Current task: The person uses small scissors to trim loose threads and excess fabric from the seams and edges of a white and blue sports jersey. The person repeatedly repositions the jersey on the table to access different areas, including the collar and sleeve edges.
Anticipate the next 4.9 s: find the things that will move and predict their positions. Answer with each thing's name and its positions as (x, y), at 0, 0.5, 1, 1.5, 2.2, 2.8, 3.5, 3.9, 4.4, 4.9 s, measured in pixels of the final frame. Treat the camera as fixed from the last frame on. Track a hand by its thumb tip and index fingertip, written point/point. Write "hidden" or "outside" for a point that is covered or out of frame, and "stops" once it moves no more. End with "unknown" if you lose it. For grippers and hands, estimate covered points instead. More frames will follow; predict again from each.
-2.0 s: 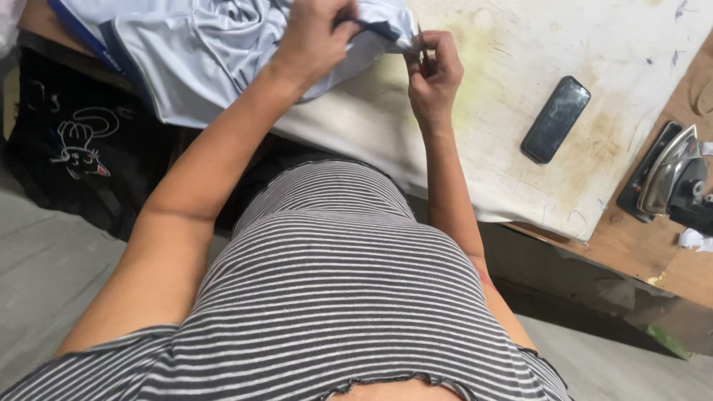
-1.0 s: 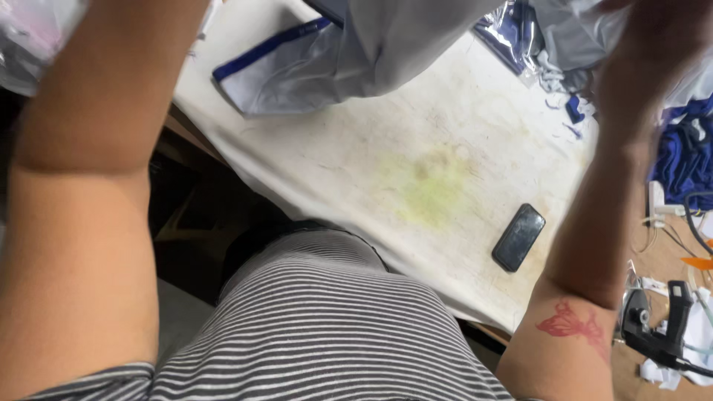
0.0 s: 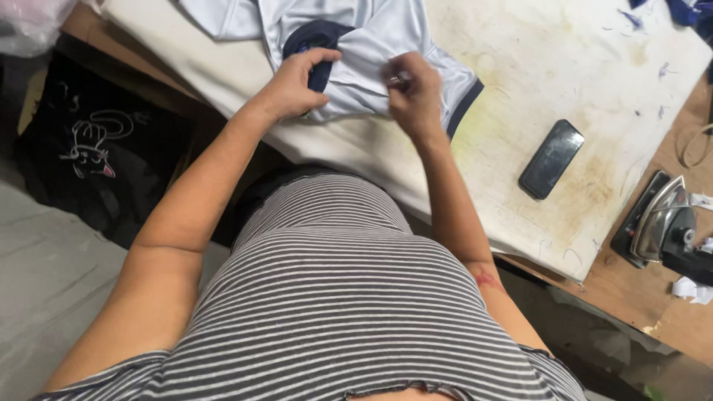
blue and white sports jersey: (362, 50) (371, 45) (370, 32) (373, 20) (368, 10) (359, 42) (387, 64) (386, 64) (351, 47) (351, 22)
small thread scissors: (397, 78) (357, 80) (362, 69) (386, 66) (382, 62) (439, 66) (503, 107) (435, 80) (479, 83) (552, 67)
left hand: (325, 98)/(339, 57) (333, 86)/(344, 64) (348, 63)/(354, 45) (355, 63)/(359, 31) (362, 49)/(365, 17) unknown
right hand: (392, 76)/(391, 67) (348, 72)/(352, 67) (367, 63)/(370, 73) (371, 45)/(373, 47) (369, 46)/(386, 59) (407, 69)/(437, 54) (475, 91)/(489, 85) (422, 72)/(431, 81) (446, 64)/(451, 65) (374, 113)/(391, 101)

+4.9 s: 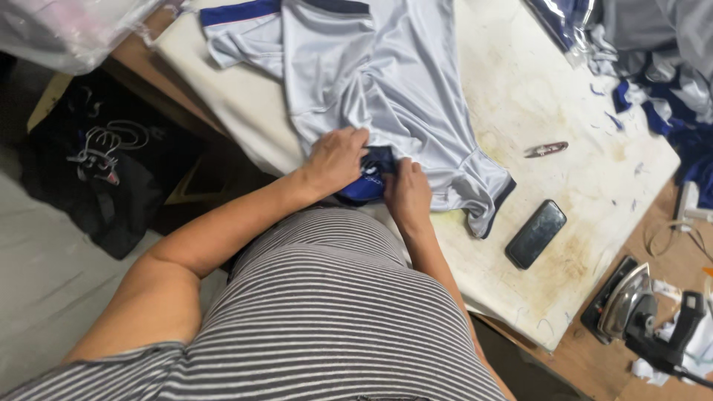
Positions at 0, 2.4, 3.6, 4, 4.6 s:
blue and white sports jersey: (379, 100) (329, 102) (374, 156) (452, 183) (398, 149)
left hand: (367, 151)/(367, 143) (285, 126)/(274, 109) (394, 148)/(399, 139) (342, 227)/(340, 180) (286, 135)/(292, 125)
right hand: (383, 177)/(400, 170) (461, 155)/(465, 132) (429, 182)/(418, 161) (641, 216)/(673, 209) (468, 201)/(475, 173)

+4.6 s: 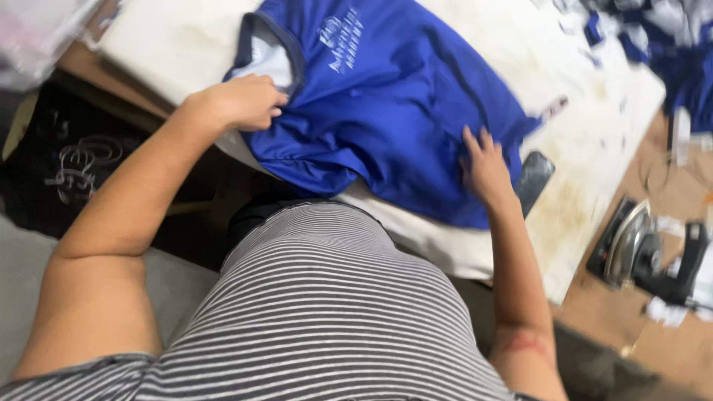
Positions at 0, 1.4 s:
blue and white sports jersey: (384, 111) (360, 82)
small thread scissors: (551, 109) outside
left hand: (273, 115)/(278, 105) outside
right hand: (463, 151)/(465, 123) outside

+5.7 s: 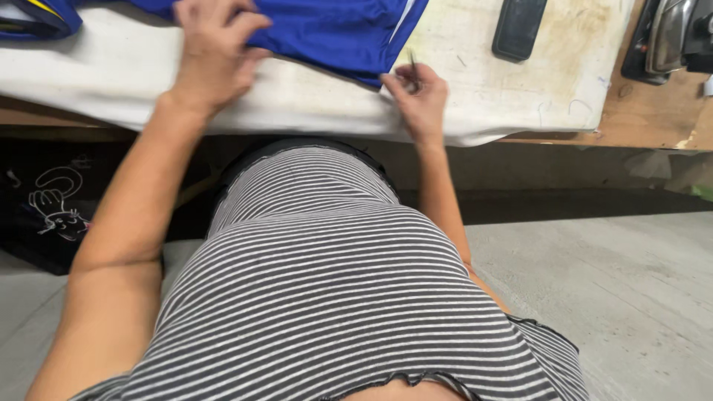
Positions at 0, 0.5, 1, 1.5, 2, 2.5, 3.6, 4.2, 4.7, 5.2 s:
blue and white sports jersey: (306, 28) (297, 17) (283, 23) outside (216, 2) (230, 22) (232, 44) (234, 51) (232, 52) (240, 54)
small thread scissors: (413, 71) (419, 23) (408, 1) outside outside outside (437, 0) (435, 3) (421, 10) (417, 23)
left hand: (257, 60)/(258, 36) outside outside (366, 11)/outside (306, 33)/(314, 36) (377, 21)/(386, 15) (378, 10)/(381, 8) (382, 18)/(384, 16) outside (367, 39)/(386, 24)
right hand: (390, 71)/(397, 70) (387, 22)/(392, 27) (381, 3)/(383, 15) outside outside outside (418, 2)/outside (420, 3)/outside (412, 10)/(428, 9) (406, 27)/(422, 21)

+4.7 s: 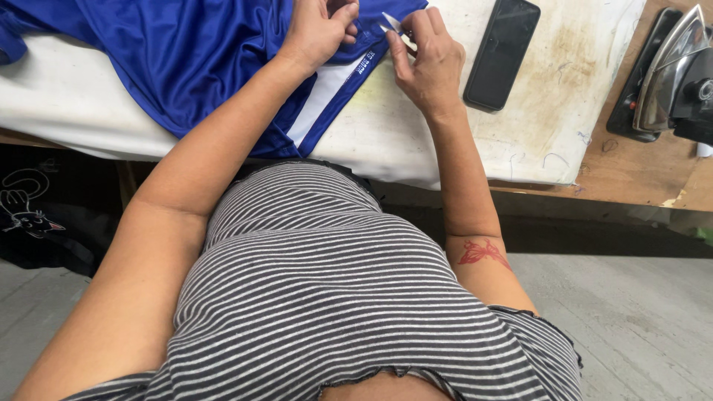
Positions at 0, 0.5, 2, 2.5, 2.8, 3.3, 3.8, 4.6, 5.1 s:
blue and white sports jersey: (212, 53) (220, 56) (226, 63) (224, 65) (225, 67) (226, 70) (226, 71) (219, 69) (243, 45)
small thread scissors: (399, 31) (396, 42) (392, 39) (397, 35) (392, 39) (389, 39) (398, 47) (399, 28) (458, 12)
left hand: (361, 1)/(361, 1) (348, 53)/(367, 40) (351, 56)/(369, 41) (352, 58)/(370, 41) (353, 58)/(370, 41) (355, 55)/(370, 41) (350, 61)/(370, 41) (365, 31)/(363, 30) (271, 73)/(269, 77)
right hand: (390, 30)/(406, 31) (384, 45)/(400, 42) (390, 46)/(402, 43) (391, 40)/(403, 38) (391, 48)/(403, 46) (388, 45)/(398, 40) (394, 49)/(407, 50) (392, 32)/(408, 32) (458, 16)/(463, 20)

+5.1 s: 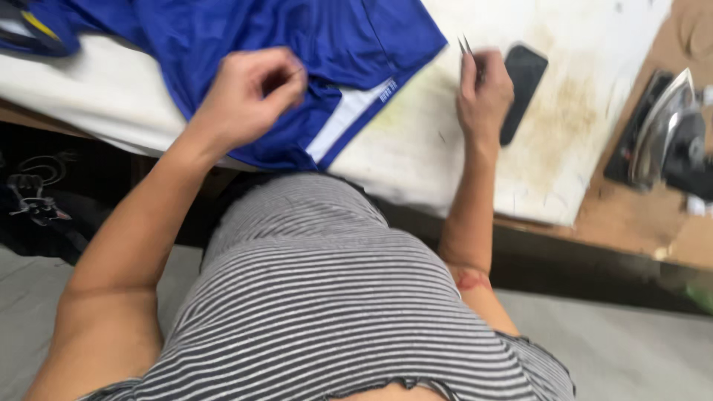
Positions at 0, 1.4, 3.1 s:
blue and white sports jersey: (262, 56) hidden (244, 60)
small thread scissors: (468, 53) (579, 95) (579, 95)
right hand: (468, 55)/(472, 59) (484, 125)/(549, 134) outside

